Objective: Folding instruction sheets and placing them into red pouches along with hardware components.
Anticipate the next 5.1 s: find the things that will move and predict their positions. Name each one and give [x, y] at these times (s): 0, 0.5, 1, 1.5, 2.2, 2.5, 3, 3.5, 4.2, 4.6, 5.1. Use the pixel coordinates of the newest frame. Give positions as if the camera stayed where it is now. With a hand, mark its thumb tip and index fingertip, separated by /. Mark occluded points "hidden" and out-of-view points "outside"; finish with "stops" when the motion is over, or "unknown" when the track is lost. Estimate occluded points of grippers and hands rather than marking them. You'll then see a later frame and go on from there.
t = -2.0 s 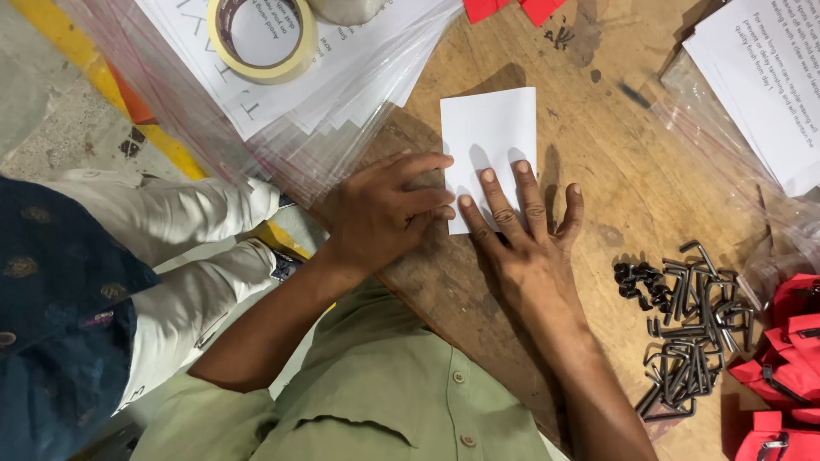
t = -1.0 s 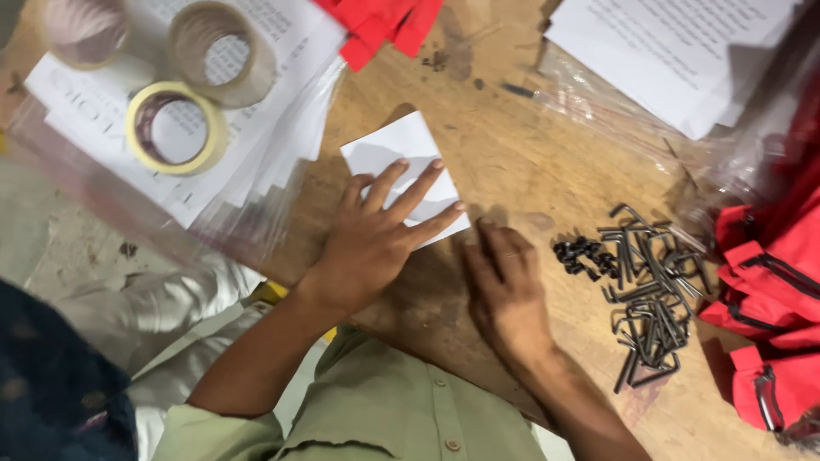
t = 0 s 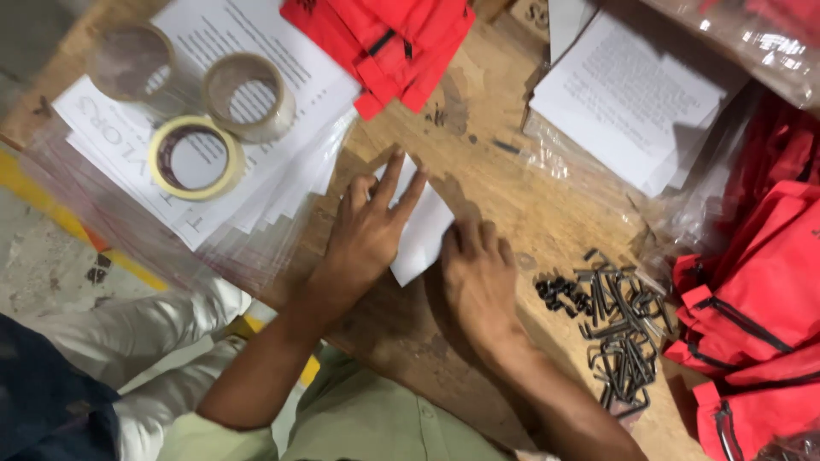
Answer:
folded white instruction sheet: [410, 220] [399, 223] [424, 218] [414, 238] [424, 221] [306, 147] [447, 266] [492, 274] [491, 282] [489, 271] [494, 276]
red zippered HARDWARE pouch: [758, 416] [758, 416] [758, 416] [758, 416] outside [473, 183] [357, 206] [364, 209] [384, 213] [400, 202] [405, 218]
left hand: [394, 215]/[422, 177] [384, 216]/[408, 174] [396, 209]/[434, 167] [399, 204]/[413, 197] [404, 194]/[398, 185] [273, 157]/[272, 147] [414, 245]/[428, 219] [416, 249]/[401, 211] [429, 266]/[435, 256] [427, 261]/[445, 238] [450, 271]/[456, 248]
right hand: [452, 264]/[452, 241] [424, 245]/[427, 201] [446, 237]/[468, 208] [452, 244]/[465, 218] outside [477, 280]/[476, 233] [496, 264]/[522, 206] [510, 301]/[512, 284] [514, 297]/[515, 276] [514, 291]/[509, 275] [508, 296]/[502, 280]

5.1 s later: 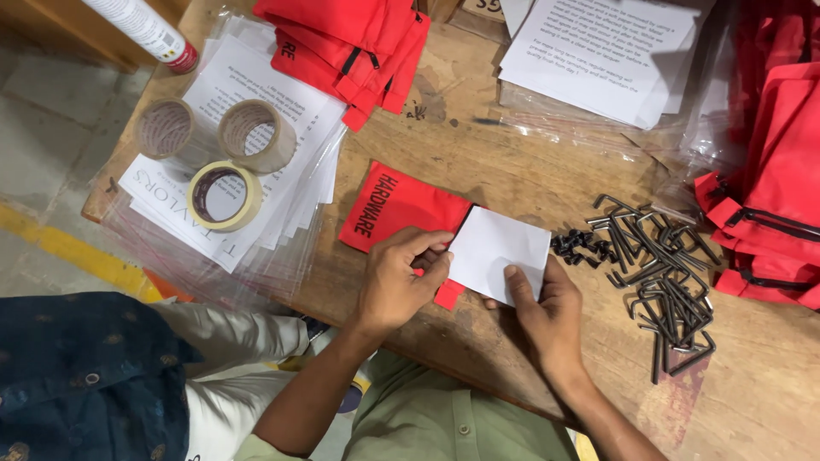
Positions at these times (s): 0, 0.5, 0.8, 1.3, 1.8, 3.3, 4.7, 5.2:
folded white instruction sheet: [493, 254] [495, 263] [486, 268] [496, 273] [495, 257] [478, 250] [460, 249] hidden
red zippered HARDWARE pouch: [402, 220] [418, 222] [434, 230] [457, 236] [443, 229] [438, 227] [447, 212] [420, 228]
left hand: [448, 255]/[449, 233] [470, 248]/[475, 231] [478, 250]/[479, 234] [499, 263]/[506, 240] [484, 259]/[490, 237] [465, 247]/[466, 233] [449, 239]/[457, 219] [486, 258]/[486, 236]
right hand: [510, 268]/[503, 256] [509, 276]/[501, 286] [490, 282]/[499, 269] [492, 277]/[504, 264] [609, 286]/[617, 268] [688, 334]/[706, 310] [475, 276]/[471, 245] [598, 290]/[604, 266]

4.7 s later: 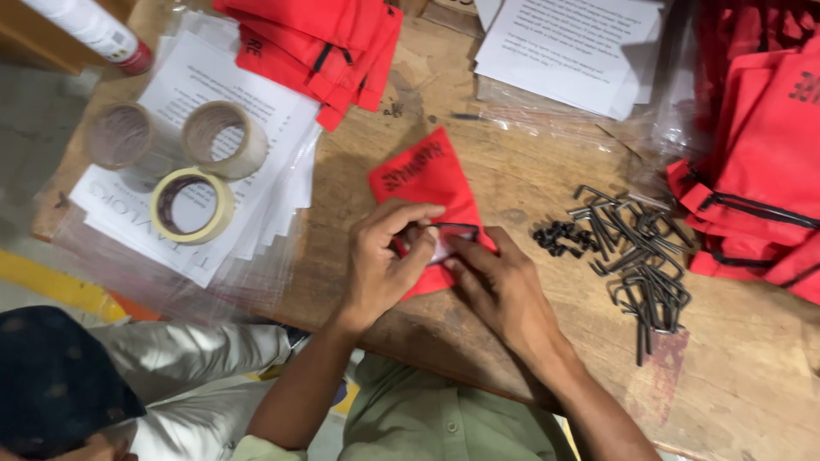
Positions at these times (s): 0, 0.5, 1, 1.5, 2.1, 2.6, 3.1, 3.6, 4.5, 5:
red zippered HARDWARE pouch: [425, 205] [396, 222] [378, 227] stops
bunch of small black screws: hidden hidden hidden [513, 253] [487, 262] [488, 259] [492, 263] [494, 265] [490, 254] [494, 257]
left hand: [430, 233]/[439, 211] [467, 251]/[467, 228] [523, 258]/[537, 255] [497, 225]/[545, 246] [454, 209]/[521, 225] [448, 206]/[516, 219] [454, 209]/[525, 227] [452, 207]/[525, 226] [440, 204]/[517, 217] [445, 209]/[519, 225]
right hand: [458, 270]/[452, 238] [578, 280]/[583, 256] [600, 252]/[599, 236] [556, 256]/[556, 230] [571, 272]/[570, 260] [559, 270]/[561, 254] [537, 265]/[539, 249] [538, 251]/[536, 227] [559, 269]/[563, 257] [570, 250]/[573, 230]

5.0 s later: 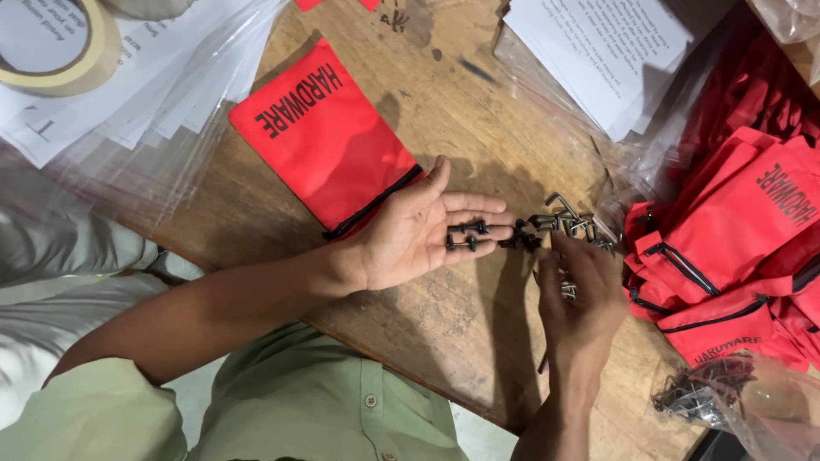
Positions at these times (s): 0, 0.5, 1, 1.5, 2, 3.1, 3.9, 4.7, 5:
bunch of small black screws: [465, 234] [465, 232] [467, 234] [462, 230] [465, 231] [465, 232] [500, 238] stops
left hand: [437, 159]/[501, 208] [437, 156]/[504, 203] [441, 160]/[504, 206] [433, 156]/[501, 200] [437, 157]/[500, 203] [434, 157]/[501, 202] [493, 223]/[521, 196] [494, 237]/[523, 201] [495, 249]/[533, 206]
right hand: [544, 256]/[557, 237] [515, 259]/[524, 249] [510, 260]/[513, 245] [514, 262]/[523, 244] [532, 259]/[525, 245] [550, 278]/[555, 255] [552, 254]/[526, 221] [544, 257]/[525, 229] [536, 244]/[514, 212]

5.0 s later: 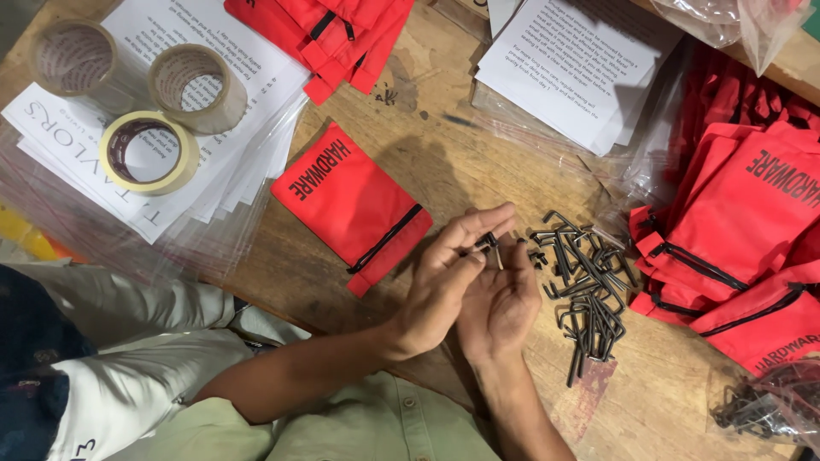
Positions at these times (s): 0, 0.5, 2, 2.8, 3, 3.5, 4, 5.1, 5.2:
red zippered HARDWARE pouch: [351, 204] [351, 204] [385, 199] [375, 190] [373, 191] [371, 190] [367, 194] [367, 192] [360, 219]
bunch of small black screws: [487, 246] [457, 259] hidden hidden hidden hidden hidden hidden hidden
left hand: [480, 257]/[505, 212] [429, 219]/[451, 193] [401, 209]/[405, 193] [349, 240]/[359, 224] [352, 252]/[357, 230] [347, 247]/[358, 227] [342, 245]/[353, 228] [351, 252]/[349, 257] [371, 273]/[348, 271]
right hand: [530, 248]/[501, 223] [496, 239]/[464, 226] [469, 184]/[416, 204] [379, 277]/[374, 257] [375, 274]/[372, 252] [360, 283]/[355, 262] [378, 262]/[372, 242] [396, 241]/[407, 185] [398, 254]/[378, 201]

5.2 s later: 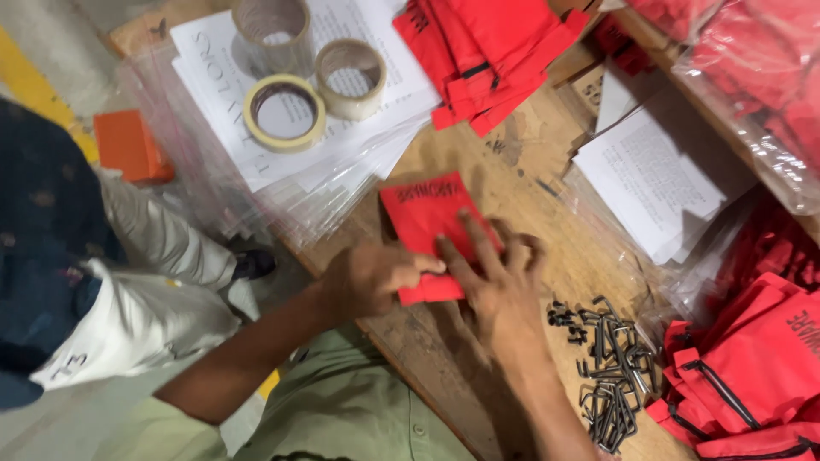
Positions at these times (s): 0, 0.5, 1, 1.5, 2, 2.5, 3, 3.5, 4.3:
red zippered HARDWARE pouch: [439, 238] [467, 6] [467, 32] stops
left hand: [424, 289]/[408, 278] [426, 288]/[411, 274] [420, 278]/[430, 253] [478, 336]/[492, 318] [475, 328]/[484, 313] [470, 328]/[482, 313] stops
right hand: [455, 282]/[463, 230] [512, 80]/[490, 31] [664, 216]/[634, 177] outside/[700, 455] [609, 234]/[637, 198] [574, 208]/[578, 168] [596, 187]/[611, 152] [595, 188]/[596, 154] [584, 189]/[590, 151]

